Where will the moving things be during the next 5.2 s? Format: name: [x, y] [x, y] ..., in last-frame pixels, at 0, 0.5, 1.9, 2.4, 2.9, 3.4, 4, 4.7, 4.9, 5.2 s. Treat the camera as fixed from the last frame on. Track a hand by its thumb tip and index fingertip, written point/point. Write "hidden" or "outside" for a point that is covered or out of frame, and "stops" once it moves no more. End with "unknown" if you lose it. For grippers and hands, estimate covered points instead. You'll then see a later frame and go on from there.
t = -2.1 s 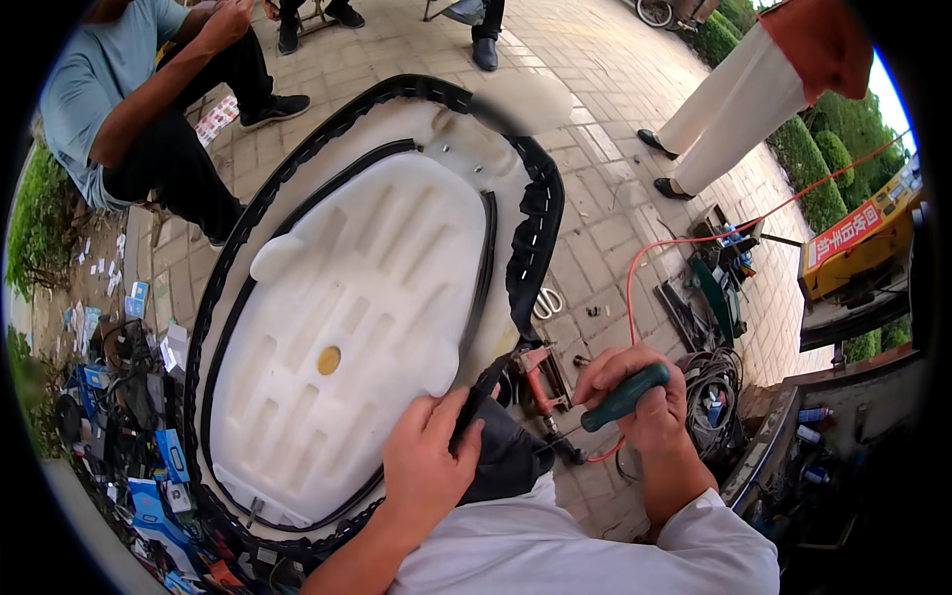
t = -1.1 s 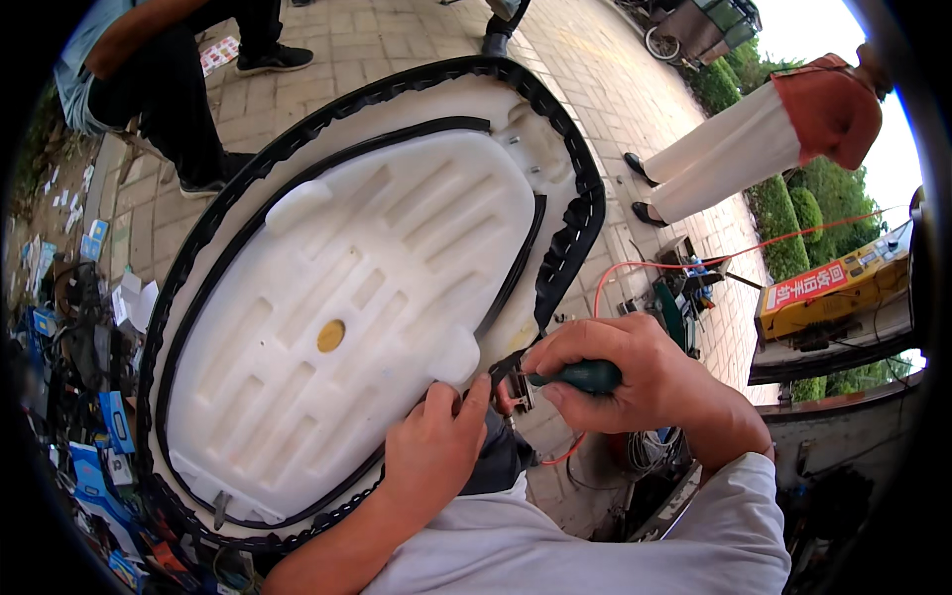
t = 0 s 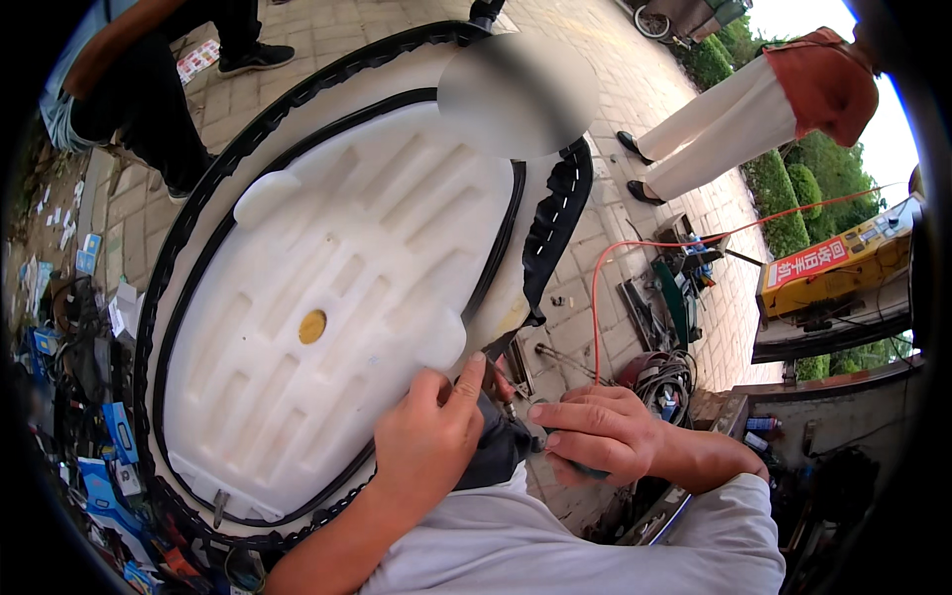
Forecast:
scooter seat with white base and black cover: [341, 287] [340, 286] [346, 290] [338, 293] [344, 287] [324, 292] [187, 133] [115, 73] hidden hidden
green-handled screwdriver: [553, 449] [525, 434] [563, 436] [527, 415] [526, 413] [561, 294] [445, 239] [509, 233] [519, 201] [522, 45]
left hand: [460, 403]/[479, 364] [464, 399]/[480, 356] [463, 411]/[461, 391] [443, 419]/[442, 406] [417, 402]/[419, 385] [189, 522]/[144, 500] unknown
right hand: [548, 446]/[555, 435] [520, 464]/[518, 460] [543, 452]/[555, 433] [508, 427]/[515, 403] [513, 428]/[520, 401] [565, 228]/[545, 221] [448, 164]/[451, 169] [538, 112]/[512, 82] [570, 99]/[551, 47] outside

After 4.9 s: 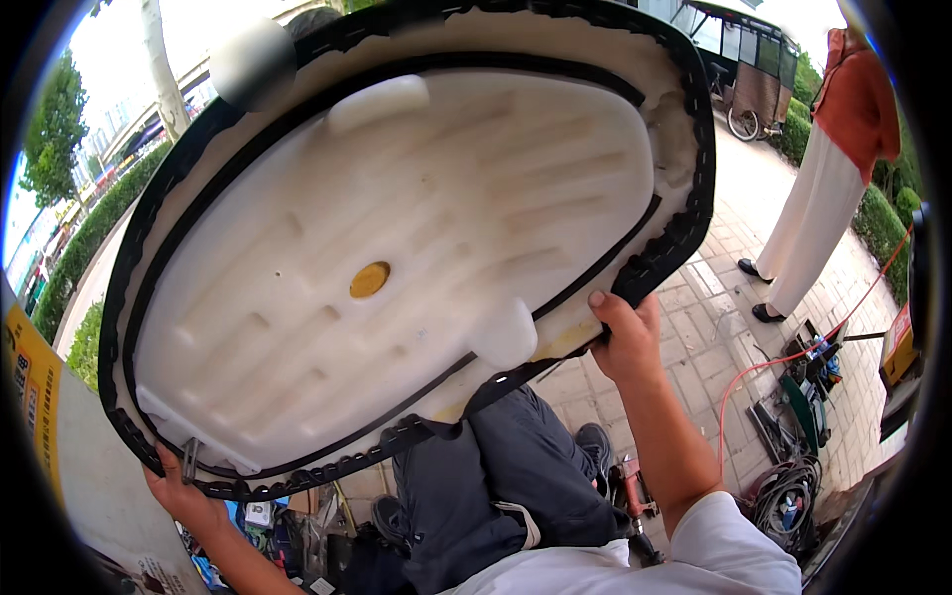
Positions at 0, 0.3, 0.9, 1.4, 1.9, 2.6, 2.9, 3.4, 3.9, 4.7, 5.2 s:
scooter seat with white base and black cover: [399, 256] [364, 176] [335, 104] [381, 121] [424, 230] [589, 300] [593, 321] [616, 326] [608, 320] [477, 414] [448, 422]
green-handled screwdriver: [583, 348] [566, 285] [581, 268] [589, 289] [588, 341] [685, 416] [701, 427] [709, 436] [702, 427] [623, 472] hidden
left hand: [151, 448]/[144, 428] [124, 410]/[116, 393] [75, 424]/[69, 391] [64, 396]/[55, 364] [117, 349]/[125, 323] [397, 524]/[411, 527] [453, 490]/[475, 496] [474, 505]/[490, 513] [433, 518]/[444, 526] [225, 445]/[237, 401] [456, 358]/[433, 302]
right hand: [597, 297]/[592, 269] [580, 236]/[574, 204] [604, 197]/[602, 160] [611, 202]/[610, 169] [603, 276]/[601, 279] [702, 372]/[701, 379] [712, 383]/[712, 389] [726, 389]/[725, 398] [721, 386]/[720, 395] [624, 434]/[622, 428] [529, 425]/[542, 408]

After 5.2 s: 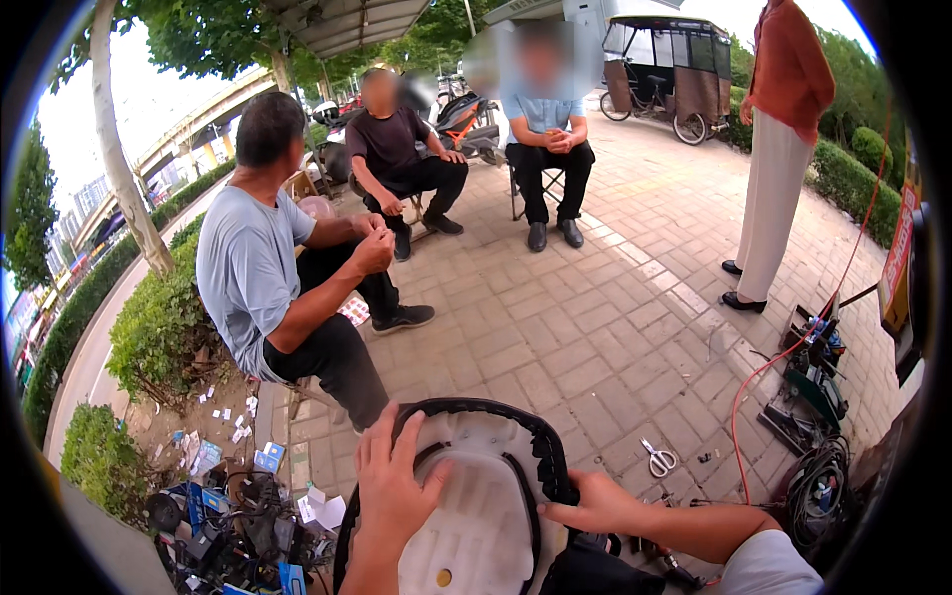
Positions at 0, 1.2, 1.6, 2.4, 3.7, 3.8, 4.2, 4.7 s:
scooter seat with white base and black cover: [454, 528] [415, 490] [488, 545] [514, 509] [470, 558] [472, 559] [479, 555] [480, 552]
green-handled screwdriver: hidden hidden [503, 448] [504, 438] [462, 478] [467, 480] [582, 424] [579, 427]
left hand: [449, 467]/[413, 418] [316, 492]/[325, 493] outside [416, 463]/[407, 455] [437, 472]/[424, 473] [439, 469]/[429, 469] [448, 485]/[453, 468] [451, 475]/[464, 470]
right hand: [538, 514]/[548, 490] [509, 533]/[542, 506] [497, 469]/[492, 453] [453, 475]/[455, 454] [457, 482]/[464, 471] [459, 486]/[464, 468] [563, 402]/[547, 412] [604, 370]/[602, 388]

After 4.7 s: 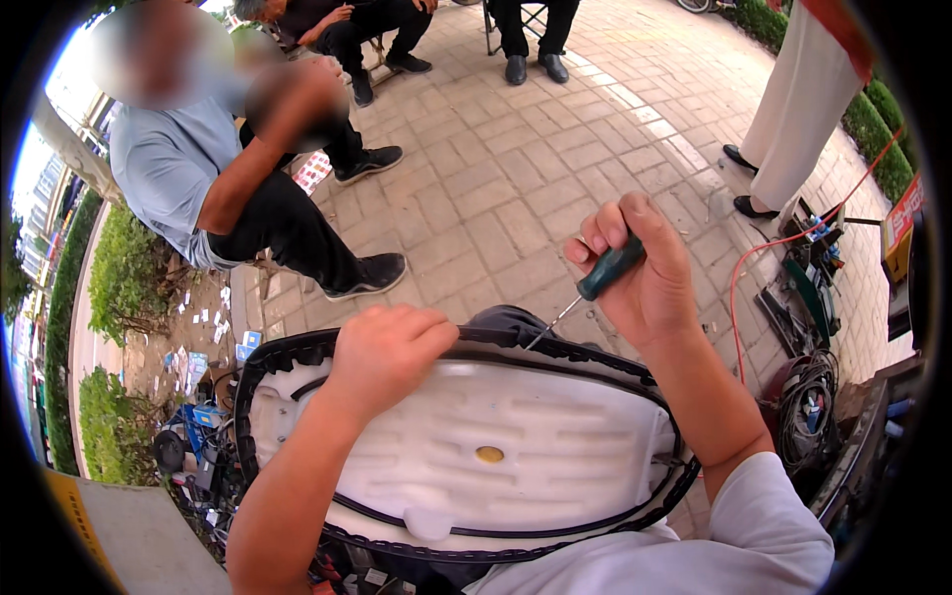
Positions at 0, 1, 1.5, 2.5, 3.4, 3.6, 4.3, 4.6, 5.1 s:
green-handled screwdriver: [598, 278] [529, 316] [530, 324] [523, 310] [521, 296] [518, 292] [520, 305] [515, 317] [541, 298]
left hand: [428, 343]/[444, 336] [426, 334]/[427, 326] [435, 330]/[430, 323] [432, 331]/[436, 322] [448, 334]/[433, 325] [447, 335]/[433, 323] stops
right hand: [633, 200]/[630, 225] [550, 329]/[539, 311] [542, 334]/[535, 311] [530, 323]/[528, 307] [532, 304]/[523, 288] [529, 300]/[518, 287] [530, 311]/[520, 296] [520, 319]/[518, 303] [526, 317]/[519, 307]

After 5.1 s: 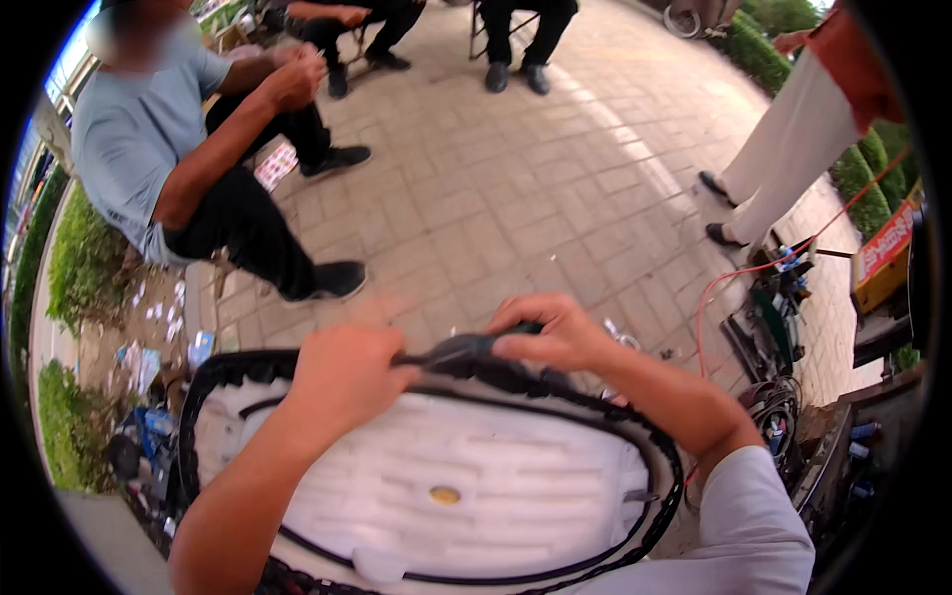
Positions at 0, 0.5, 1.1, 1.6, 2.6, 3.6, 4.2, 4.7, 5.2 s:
scooter seat with white base and black cover: [431, 480] [448, 444] [430, 480] [421, 489] [421, 491] [424, 491] [425, 489] stops
green-handled screwdriver: [506, 333] [462, 348] [454, 347] [505, 337] [510, 388] [497, 380] [504, 367] [514, 366] [478, 358]
left hand: [402, 378]/[381, 366] [390, 384]/[369, 365] [386, 382]/[379, 373] [305, 378]/[291, 366] [402, 384]/[401, 374] [395, 384]/[400, 371] [388, 383]/[362, 378] [397, 389]/[370, 384] [395, 385]/[377, 378]
right hand: [489, 354]/[481, 342] [456, 365]/[449, 346] [464, 344]/[455, 330] [508, 347]/[507, 331] [519, 411]/[499, 398] [508, 388]/[487, 379] [518, 385]/[494, 371] [519, 390]/[497, 373] [479, 374]/[462, 361]

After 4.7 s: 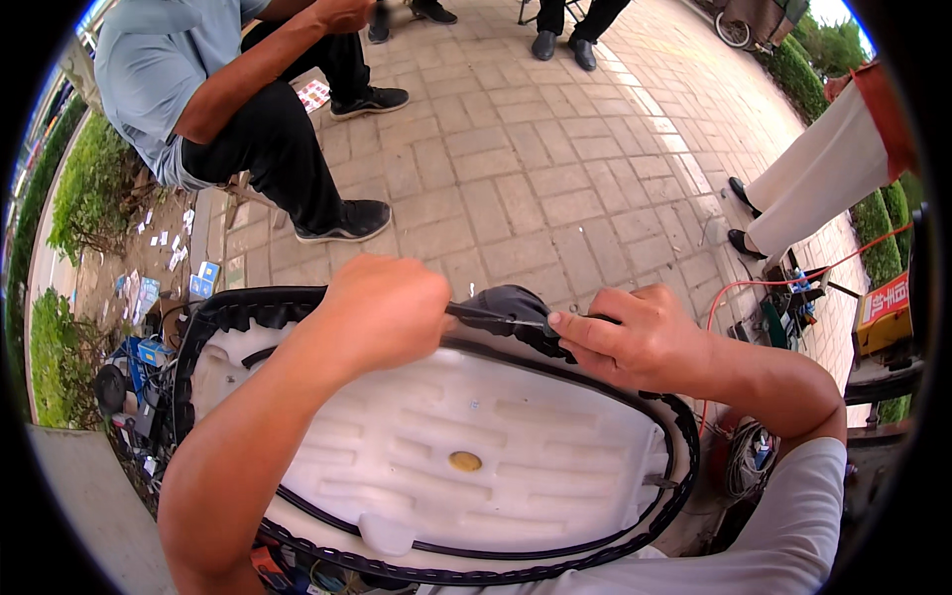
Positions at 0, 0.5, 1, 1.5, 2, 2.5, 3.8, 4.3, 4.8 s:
scooter seat with white base and black cover: [445, 446] [448, 443] [444, 441] [439, 441] [435, 437] [435, 437] [464, 435] [449, 435] [445, 435]
green-handled screwdriver: [556, 327] [524, 311] [523, 301] [519, 318] [557, 293] [644, 262] [664, 350] stops
left hand: [442, 329]/[412, 320] [443, 324]/[423, 315] [456, 327]/[436, 312] [453, 333]/[430, 318] [474, 312]/[473, 295] [120, 493]/[97, 483] [404, 311]/[344, 282] [360, 300]/[304, 318] [346, 274]/[337, 269]
right hand: [571, 348]/[558, 325] [543, 322]/[528, 306] [536, 312]/[516, 292] [536, 329]/[521, 309] [577, 286]/[557, 281] [650, 270]/[647, 257] [503, 366]/[515, 317] [448, 328]/[462, 304] [439, 317]/[434, 307]

